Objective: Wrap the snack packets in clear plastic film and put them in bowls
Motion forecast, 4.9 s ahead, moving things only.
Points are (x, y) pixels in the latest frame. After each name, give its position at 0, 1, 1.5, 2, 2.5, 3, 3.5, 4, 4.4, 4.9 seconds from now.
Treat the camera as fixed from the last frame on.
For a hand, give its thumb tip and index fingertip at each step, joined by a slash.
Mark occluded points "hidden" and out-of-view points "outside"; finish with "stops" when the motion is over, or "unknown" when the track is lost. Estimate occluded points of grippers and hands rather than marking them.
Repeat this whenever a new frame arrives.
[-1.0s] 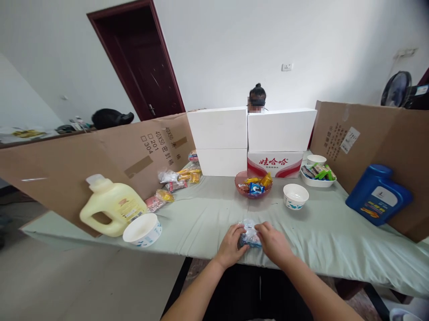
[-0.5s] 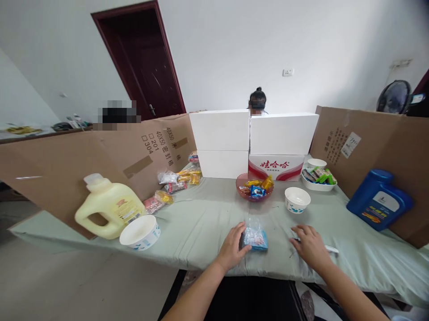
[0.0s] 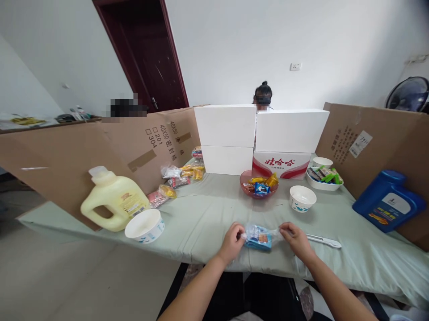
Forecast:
stack of blue snack packets: (258, 238) (260, 238) (260, 238) (264, 240) (262, 237) (261, 180) stops
clear plastic film: (259, 235) (260, 228) (260, 240) (261, 245) (260, 232) (254, 237) (255, 245) (262, 247) (261, 254) (266, 243)
left hand: (245, 236)/(244, 237) (249, 228)/(252, 219) (231, 268)/(234, 271) (260, 251)/(268, 232) (254, 243)/(265, 234) (260, 183)/(263, 175) (238, 233)/(241, 221) (223, 266)/(232, 268) (226, 253)/(227, 258) (235, 229)/(239, 220)
right hand: (282, 229)/(279, 229) (271, 235)/(271, 225) (285, 276)/(281, 276) (271, 240)/(266, 229) (274, 242)/(266, 229) (273, 241)/(267, 231) (273, 241)/(267, 230) (291, 300)/(284, 273) (298, 279)/(290, 275) (297, 243)/(298, 232)

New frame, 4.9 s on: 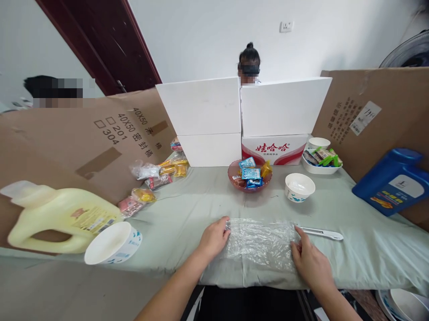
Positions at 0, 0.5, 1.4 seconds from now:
left hand: (226, 231)/(230, 220) (227, 222)/(226, 215) (214, 264)/(219, 245)
right hand: (296, 241)/(296, 228) (289, 239)/(289, 229) (293, 278)/(287, 250)

